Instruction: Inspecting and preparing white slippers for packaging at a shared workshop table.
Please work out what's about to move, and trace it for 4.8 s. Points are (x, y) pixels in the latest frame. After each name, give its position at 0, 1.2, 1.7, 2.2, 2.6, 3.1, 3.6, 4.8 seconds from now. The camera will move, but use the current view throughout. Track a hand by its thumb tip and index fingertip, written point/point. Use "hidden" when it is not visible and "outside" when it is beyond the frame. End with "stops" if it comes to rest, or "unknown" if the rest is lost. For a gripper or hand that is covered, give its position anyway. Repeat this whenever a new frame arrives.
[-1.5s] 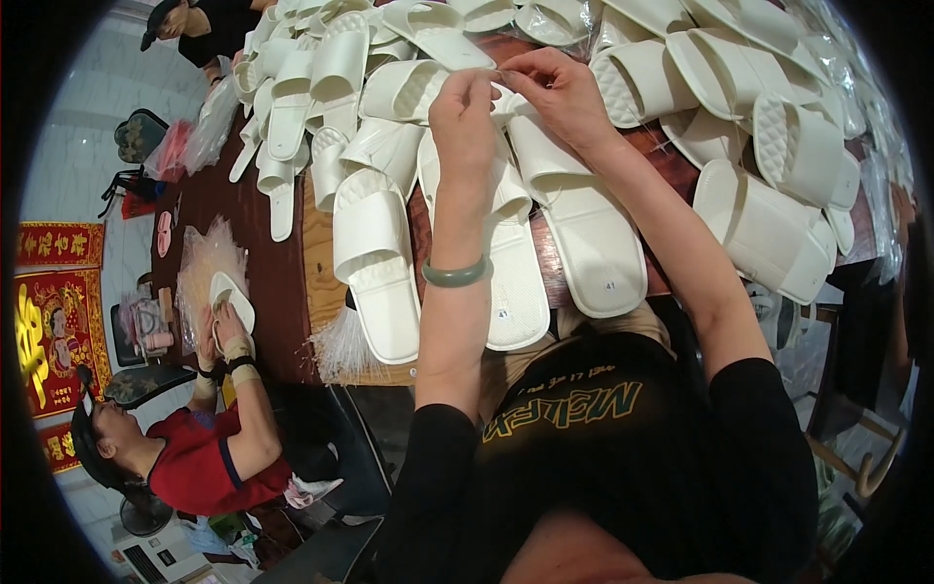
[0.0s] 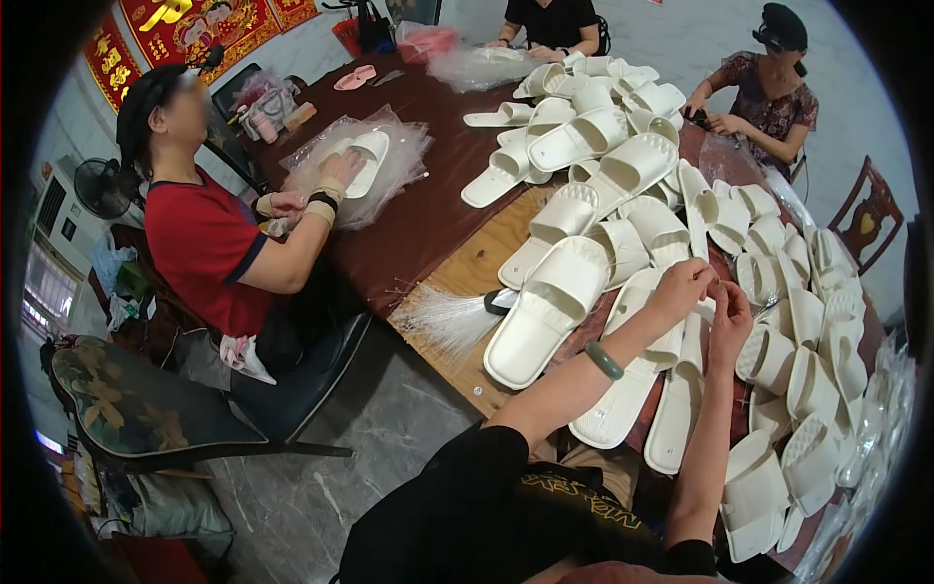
white slipper: (625, 358) (625, 358) (625, 358) (625, 358) (642, 330) (622, 306) (443, 196) (404, 216)
white slipper: (683, 387) (683, 387) (683, 387) (683, 387) (683, 387) (668, 371) (480, 184) (456, 198)
left hand: (711, 271)/(712, 280) (702, 289)/(702, 293) (694, 271)/(692, 280) (573, 306)/(584, 285) (691, 371)/(661, 365) (646, 359)/(632, 360) (437, 181)/(427, 190) (542, 290)/(537, 267)
right hand: (722, 288)/(718, 284) (714, 295)/(712, 290) (701, 283)/(701, 279) (744, 291)/(739, 283) (750, 298)/(745, 291) (755, 299)/(748, 293) (676, 302)/(673, 300) (679, 308)/(679, 306)

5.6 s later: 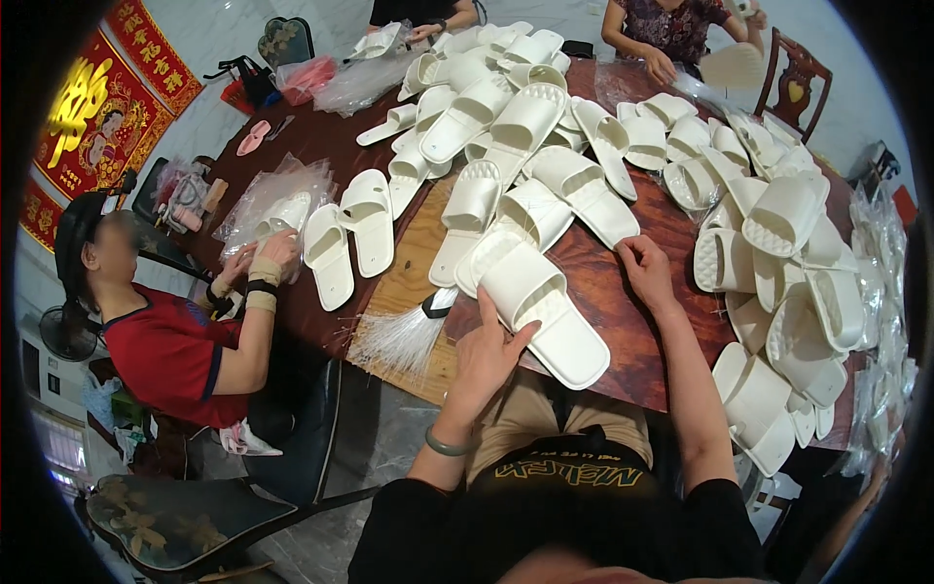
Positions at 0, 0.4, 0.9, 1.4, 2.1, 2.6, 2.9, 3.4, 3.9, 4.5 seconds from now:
white slipper: (534, 308) (535, 308) (534, 308) (505, 275) (489, 279) (501, 279) (503, 274) (500, 261) (491, 264) (391, 199)
white slipper: (528, 219) (528, 219) (528, 219) (528, 219) (528, 219) (528, 219) (528, 219) (528, 219) (528, 219) (478, 240)
white slipper: (584, 197) (584, 197) (584, 197) (584, 197) (584, 197) (584, 197) (584, 197) (578, 184) (590, 190) (539, 158)
left hand: (530, 327)/(475, 286) (527, 328)/(475, 290) (525, 328)/(478, 291) (478, 273)/(454, 246) (542, 336)/(515, 303) (489, 302)/(448, 271) (480, 260)/(460, 244) (469, 263)/(458, 245) (461, 263)/(458, 245) (362, 179)/(364, 165)

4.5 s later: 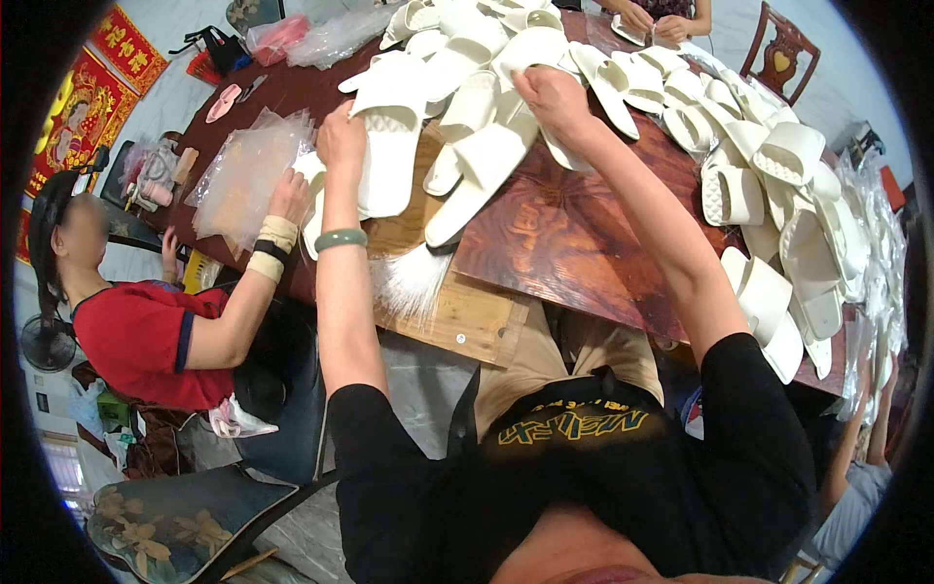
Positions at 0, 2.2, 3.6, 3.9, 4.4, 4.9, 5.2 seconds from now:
white slipper: (387, 134) (382, 173) stops
white slipper: (480, 175) hidden (454, 193) stops
white slipper: (547, 91) (610, 176) (590, 226) (604, 221) (604, 221) (604, 221) (581, 232)
left hand: (354, 116)/(355, 103) (586, 146)/(570, 157) (596, 236)/(607, 218) (584, 215)/(619, 214) (525, 203)/(580, 206) (554, 190)/(548, 180) (586, 146)/(572, 152)
right hand: (513, 73)/(527, 88) (590, 164)/(582, 169) (668, 223)/(660, 218) (610, 282)/(600, 236) (604, 305)/(582, 317) (596, 248)/(575, 258) (594, 218)/(577, 226)

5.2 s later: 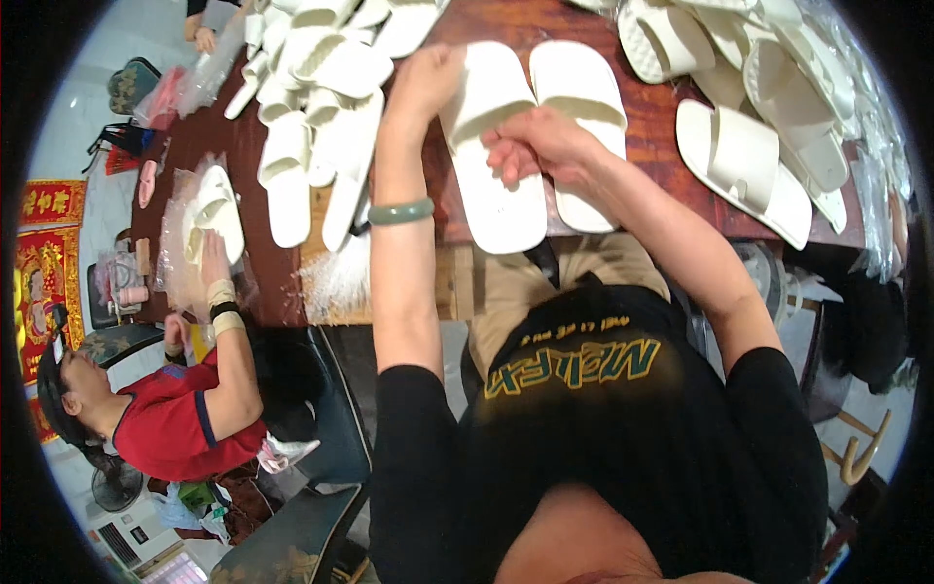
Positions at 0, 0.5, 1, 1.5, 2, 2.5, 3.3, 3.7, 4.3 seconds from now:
white slipper: (493, 146) (494, 152) (493, 148) (503, 163) (501, 161) stops
left hand: (464, 51)/(457, 63) (475, 41)/(451, 56) (469, 46)/(464, 56) (497, 55)/(496, 70) (477, 54)/(478, 59) (496, 38)/(497, 42) (561, 36)/(560, 44) (524, 23)/(529, 31) (533, 34)/(537, 40)
right hand: (500, 126)/(487, 140) (494, 120)/(481, 131) (499, 126)/(484, 132) (493, 130)/(480, 146) (613, 197)/(606, 177) (581, 224)/(561, 198) (579, 127)/(561, 109) (577, 130)/(567, 109) (546, 67)/(550, 54)

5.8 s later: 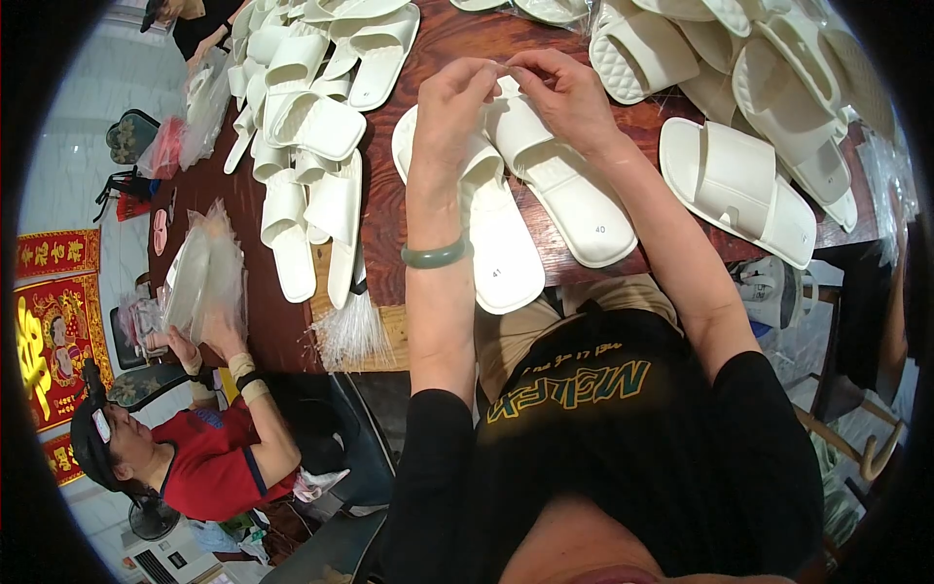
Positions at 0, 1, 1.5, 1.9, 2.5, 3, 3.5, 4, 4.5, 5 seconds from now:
left hand: (496, 71)/(505, 68) (512, 68)/(515, 79) (510, 80)/(516, 79) (522, 66)/(524, 76) (528, 72)/(530, 85) (516, 62)/(518, 75) (513, 63)/(516, 73) (526, 70)/(525, 78) (522, 67)/(522, 76) (517, 67)/(518, 77)
right hand: (517, 71)/(512, 60) (533, 65)/(532, 48) (537, 73)/(529, 65) (550, 65)/(545, 59) (566, 60)/(567, 52) (556, 64)/(552, 58) (553, 65)/(548, 63) (544, 77)/(541, 67) (550, 60)/(549, 60) (541, 65)/(537, 59)

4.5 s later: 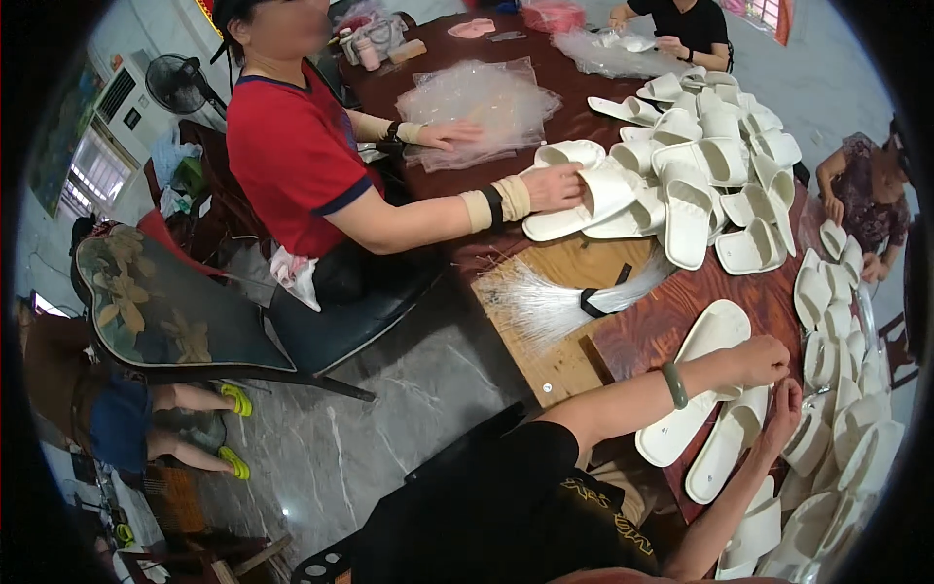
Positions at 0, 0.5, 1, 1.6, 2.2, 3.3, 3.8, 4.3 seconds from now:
white slipper: (693, 383) (693, 383) (693, 383) (693, 383) (693, 383) (695, 375) (685, 348) (609, 176)
white slipper: (731, 435) (731, 435) (731, 435) (731, 435) (731, 435) (731, 435) (711, 410) (657, 230)
left hand: (782, 372)/(773, 372) (782, 370)/(774, 371) (814, 285)/(818, 293) (723, 562)/(728, 560) (803, 473)/(809, 420) (732, 415)/(713, 385) (709, 384)/(694, 377) (648, 193)/(633, 192)
right hand: (783, 382)/(783, 381) (782, 380)/(783, 374) (794, 381)/(795, 369) (794, 378)/(797, 368) (786, 379)/(785, 372) (777, 376)/(772, 370) (797, 378)/(785, 366) (762, 369)/(755, 366)

